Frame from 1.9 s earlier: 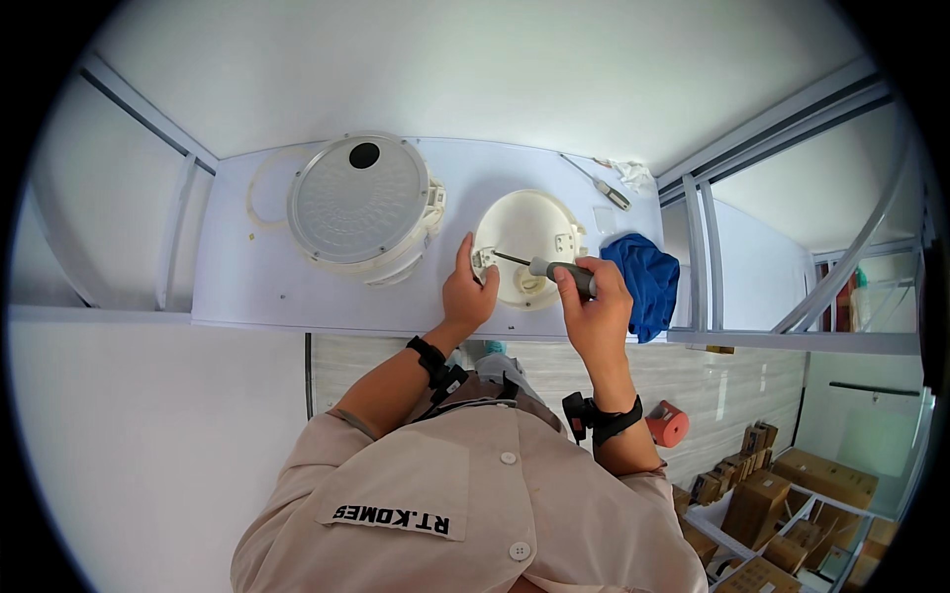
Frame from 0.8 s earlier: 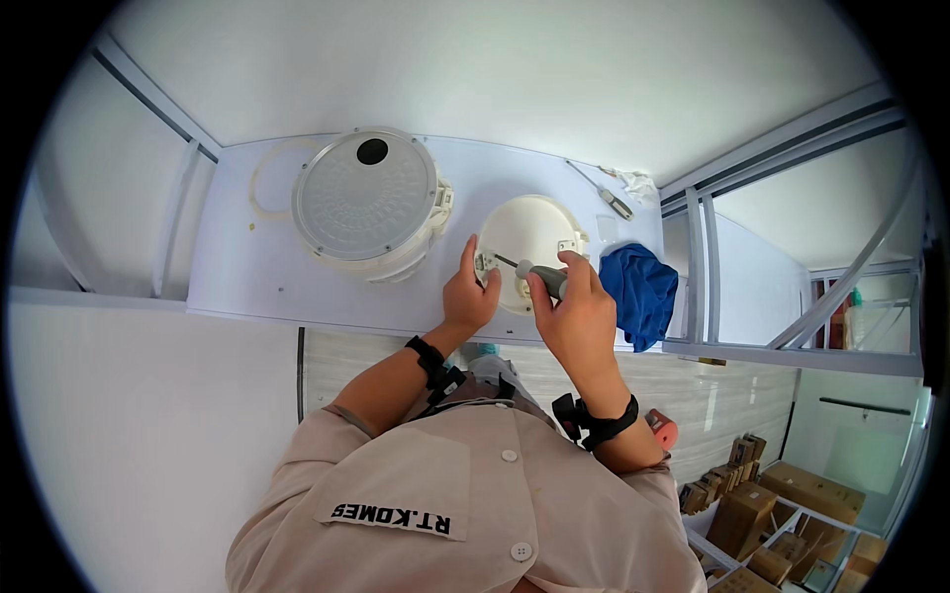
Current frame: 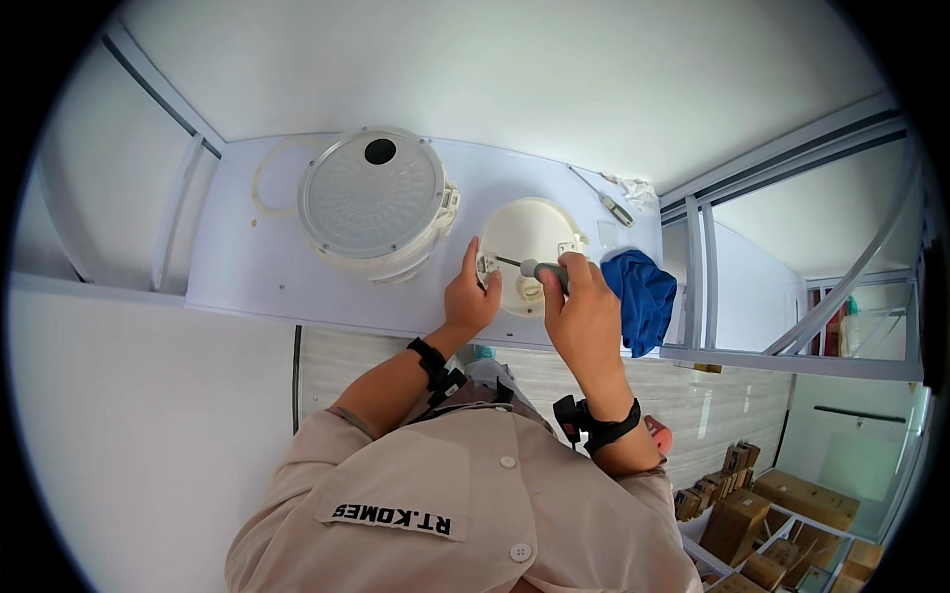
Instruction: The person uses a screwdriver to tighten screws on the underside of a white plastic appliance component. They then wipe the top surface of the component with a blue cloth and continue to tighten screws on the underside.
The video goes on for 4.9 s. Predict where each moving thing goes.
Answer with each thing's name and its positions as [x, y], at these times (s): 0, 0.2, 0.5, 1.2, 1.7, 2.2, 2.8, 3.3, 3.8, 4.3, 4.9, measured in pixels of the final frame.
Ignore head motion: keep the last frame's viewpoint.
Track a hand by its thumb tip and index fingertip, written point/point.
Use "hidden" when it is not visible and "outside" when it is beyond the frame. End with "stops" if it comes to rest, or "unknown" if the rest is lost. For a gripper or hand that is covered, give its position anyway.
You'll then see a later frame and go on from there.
gray-handled screwdriver: [542, 271] [545, 271] [542, 272] [541, 262] [542, 265] [547, 266] [546, 266] [546, 267] [548, 269] [565, 281] [547, 289]
right hand: [545, 290]/[561, 262] [547, 281]/[566, 257] [546, 292]/[558, 262] [547, 278]/[561, 236] [547, 282]/[569, 247] [550, 281]/[571, 246] [548, 282]/[574, 245] [551, 283]/[566, 247] [543, 278]/[571, 242] [561, 284]/[591, 258] [536, 292]/[539, 277]

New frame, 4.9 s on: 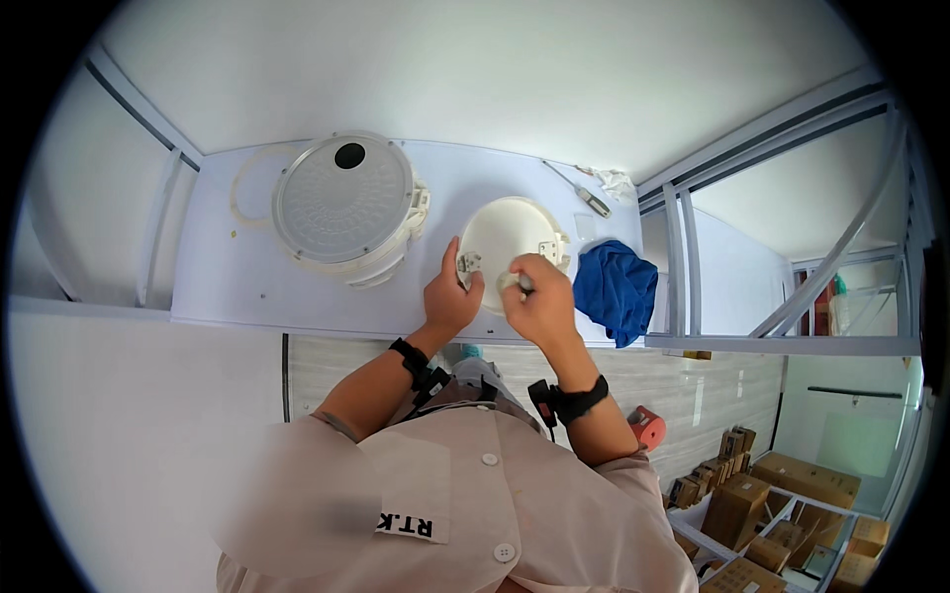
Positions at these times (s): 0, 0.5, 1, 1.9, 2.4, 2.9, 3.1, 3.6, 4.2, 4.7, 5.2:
gray-handled screwdriver: [524, 283] [542, 309] [542, 300] [542, 276] [524, 270] [522, 273] [517, 270] [503, 273] [488, 268] [503, 266] [515, 269]
right hand: [513, 287]/[515, 272] [481, 265]/[481, 261] [490, 270]/[492, 270] [534, 283]/[550, 241] [528, 279]/[544, 258] [524, 280]/[541, 262] [514, 281]/[535, 259] [502, 282]/[516, 269] [497, 289]/[497, 278] [500, 282]/[522, 265] [526, 291]/[532, 270]

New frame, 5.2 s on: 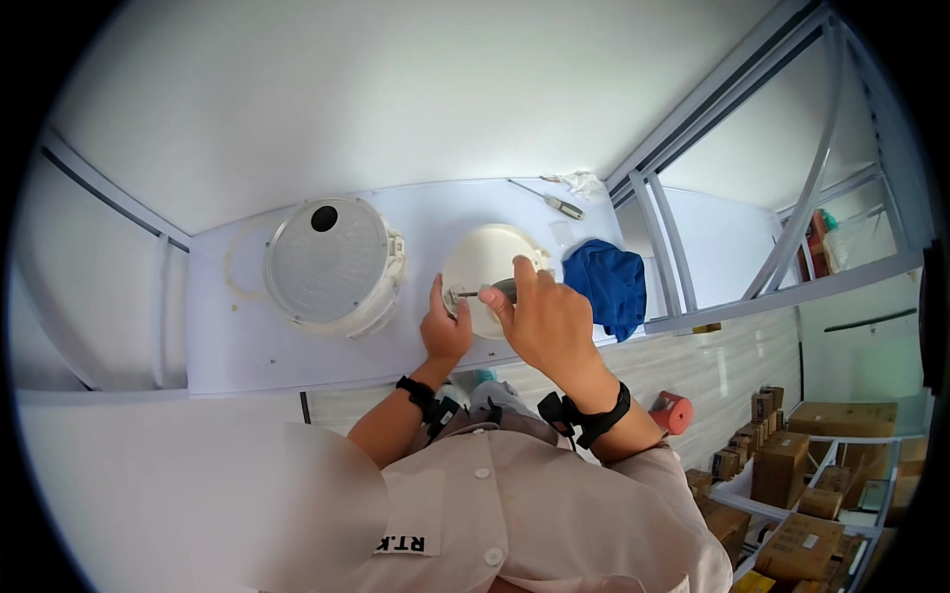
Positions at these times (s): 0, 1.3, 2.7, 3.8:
right hand: [512, 310]/[513, 289] [501, 306]/[500, 278] [494, 300]/[492, 252] [505, 301]/[516, 270]

